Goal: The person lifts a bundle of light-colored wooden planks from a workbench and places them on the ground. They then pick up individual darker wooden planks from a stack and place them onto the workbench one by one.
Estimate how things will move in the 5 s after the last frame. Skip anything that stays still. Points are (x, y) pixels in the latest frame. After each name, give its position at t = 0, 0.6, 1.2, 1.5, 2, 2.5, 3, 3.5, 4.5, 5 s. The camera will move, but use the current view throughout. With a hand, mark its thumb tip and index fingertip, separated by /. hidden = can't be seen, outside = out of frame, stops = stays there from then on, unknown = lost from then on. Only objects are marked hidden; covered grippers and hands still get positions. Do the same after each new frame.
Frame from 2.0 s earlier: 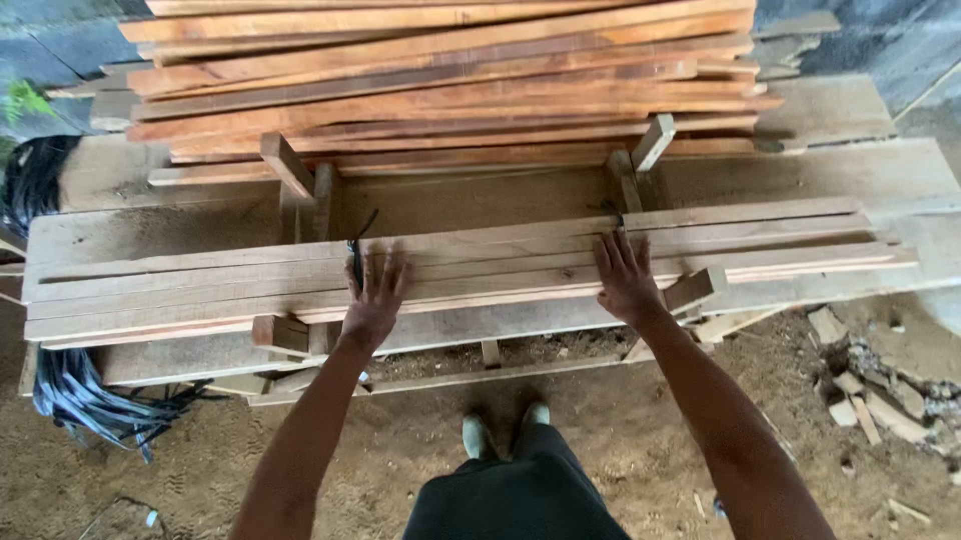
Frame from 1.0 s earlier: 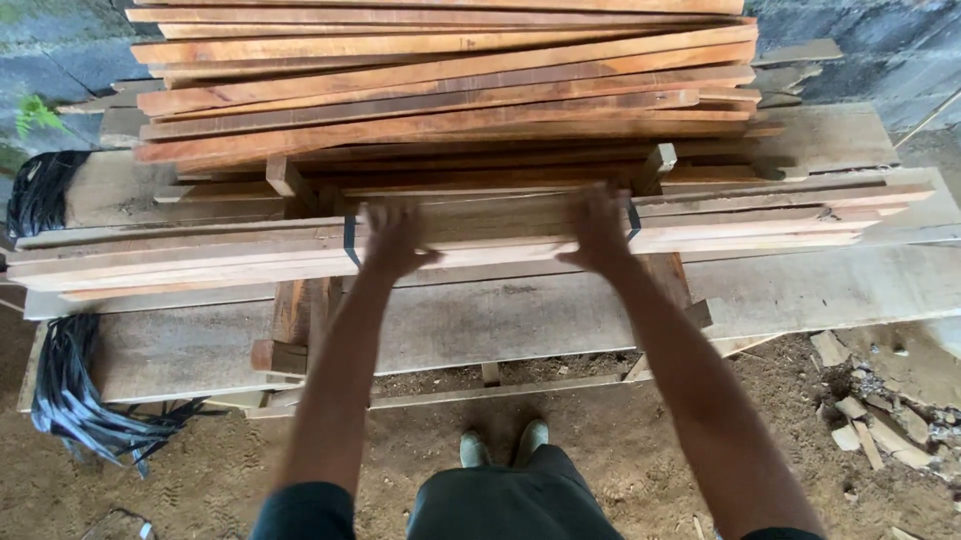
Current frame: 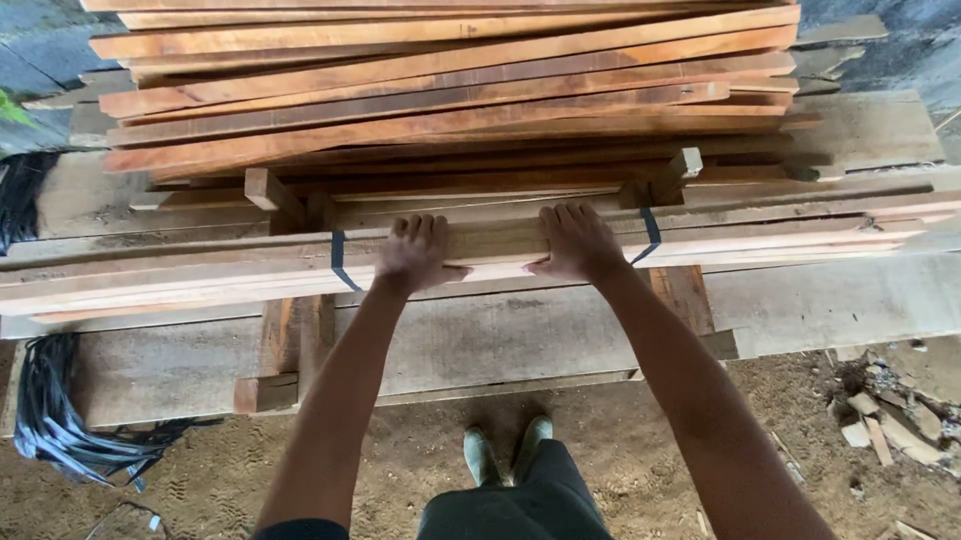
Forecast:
strapped bundle of light wooden planks: (493, 246) (491, 249) (487, 251) (490, 254) (494, 253) (511, 253) (507, 252) (503, 253) (502, 251) (493, 254)
left hand: (462, 273)/(440, 229) (459, 273)/(439, 229) (459, 277)/(422, 230) (520, 277)/(495, 232) (660, 263)/(638, 213) (681, 261)/(661, 222) (672, 263)/(655, 222) (689, 260)/(671, 218) (484, 272)/(471, 228) (415, 281)/(384, 244)
right hand: (534, 269)/(545, 220) (531, 269)/(544, 219) (565, 269)/(549, 215) (662, 264)/(654, 212) (782, 259)/(788, 205) (772, 257)/(792, 211) (775, 257)/(795, 212) (774, 259)/(788, 209) (600, 270)/(610, 220) (596, 270)/(616, 230)

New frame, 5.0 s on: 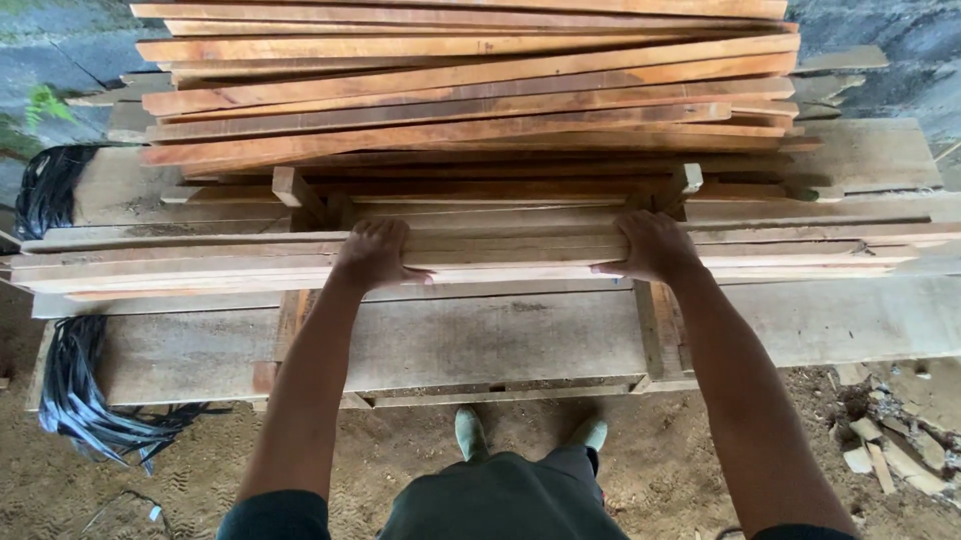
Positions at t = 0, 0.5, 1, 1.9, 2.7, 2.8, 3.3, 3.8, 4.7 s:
left hand: (428, 276)/(401, 239) (426, 275)/(399, 241) (425, 279)/(402, 240) (420, 270)/(400, 219) (414, 279)/(386, 229) (413, 277)/(386, 230) (433, 281)/(409, 228) (353, 278)/(336, 230) (253, 289)/(218, 241)
right hand: (601, 273)/(622, 236) (601, 275)/(620, 235) (607, 277)/(622, 237) (597, 275)/(613, 231) (592, 277)/(614, 232) (591, 277)/(613, 233) (499, 283)/(527, 243) (388, 282)/(408, 237) (375, 284)/(393, 238)

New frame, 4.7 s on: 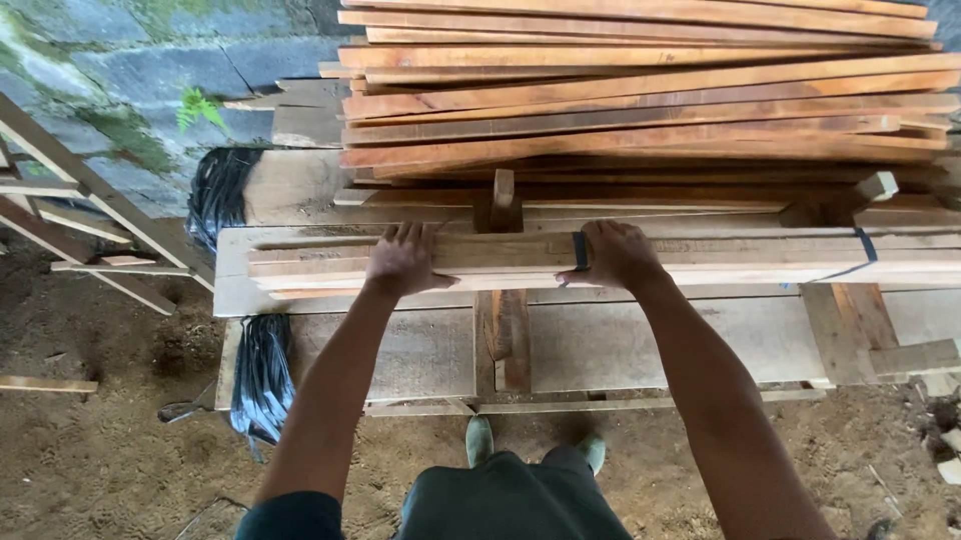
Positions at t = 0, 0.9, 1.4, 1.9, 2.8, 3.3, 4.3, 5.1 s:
strapped bundle of light wooden planks: (724, 256) (721, 252) (723, 245) (717, 251) (693, 260) (689, 257) (689, 257) (721, 254)
left hand: (450, 283)/(431, 235) (448, 279)/(422, 231) (448, 273)/(426, 227) (379, 270)/(365, 230) (245, 239)/(270, 225) (248, 240)/(266, 230) (240, 241)/(246, 227) (444, 236)/(433, 233)
right hand: (566, 280)/(587, 234) (561, 276)/(579, 230) (560, 269)/(578, 225) (484, 275)/(497, 229) (413, 276)/(452, 234) (392, 276)/(426, 232) (390, 274)/(425, 231) (580, 275)/(583, 227)

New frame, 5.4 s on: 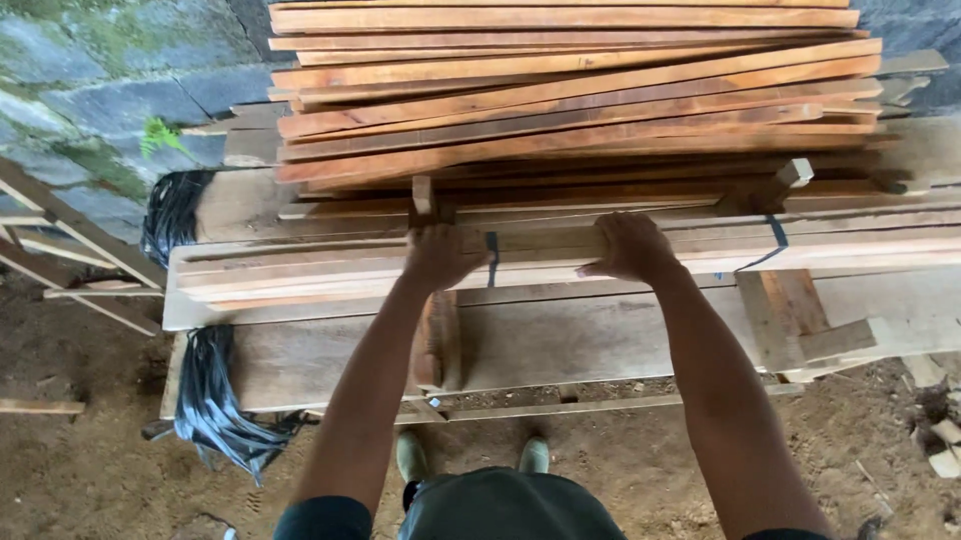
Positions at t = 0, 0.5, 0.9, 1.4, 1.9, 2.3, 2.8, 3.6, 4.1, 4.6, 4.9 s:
left hand: (488, 258)/(459, 244) (515, 251)/(486, 237) (513, 245)/(483, 234) (514, 244)/(486, 232) (516, 247)/(483, 238) (510, 246)/(486, 230) (550, 280)/(539, 228) (575, 280)/(586, 229) (548, 280)/(542, 238) (563, 280)/(549, 239) (574, 277)/(555, 221)
right hand: (584, 273)/(597, 225) (591, 275)/(607, 234) (588, 272)/(605, 229) (591, 273)/(609, 235) (593, 272)/(607, 228) (589, 272)/(606, 228) (593, 277)/(607, 231) (658, 271)/(660, 222) (702, 272)/(715, 233) stops

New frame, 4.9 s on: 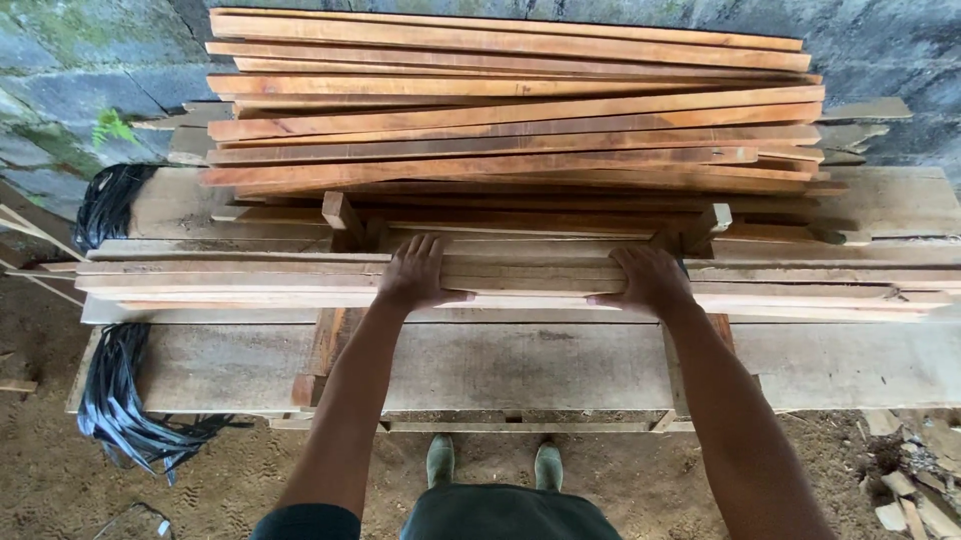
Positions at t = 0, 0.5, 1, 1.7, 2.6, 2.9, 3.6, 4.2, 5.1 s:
left hand: (466, 300)/(450, 242) (465, 305)/(446, 259) stops

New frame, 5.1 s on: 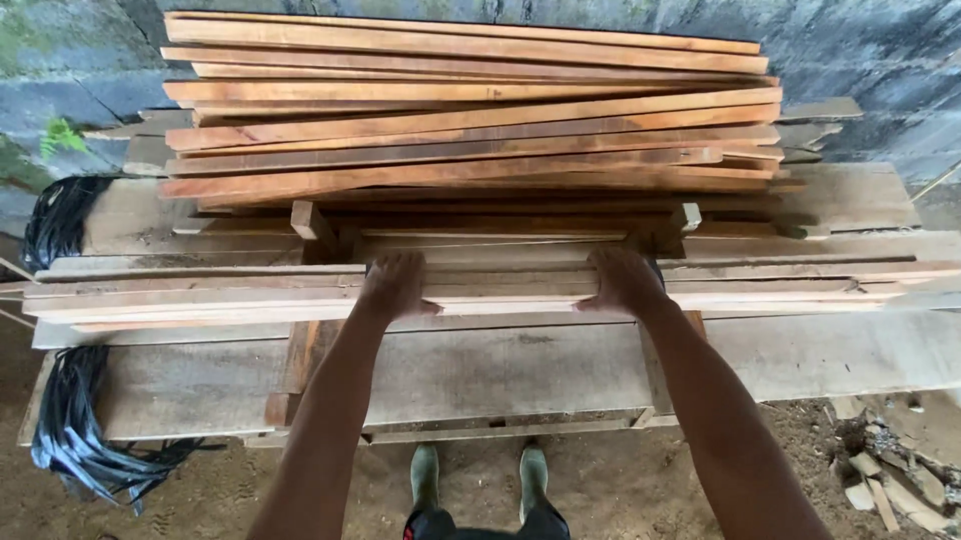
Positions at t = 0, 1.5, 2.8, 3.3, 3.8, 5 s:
strapped bundle of light wooden planks: (508, 289) (516, 312) (500, 275) (505, 282) (511, 278) (516, 273)
left hand: (434, 312)/(419, 266) (440, 332)/(419, 300) (462, 273)/(437, 243) (493, 272)/(480, 241) (417, 278)/(402, 240) (409, 275)/(393, 237)
right hand: (582, 309)/(593, 264) (583, 319)/(596, 279) (534, 266)/(549, 240) (498, 264)/(507, 233) (607, 274)/(619, 233) (612, 264)/(628, 232)

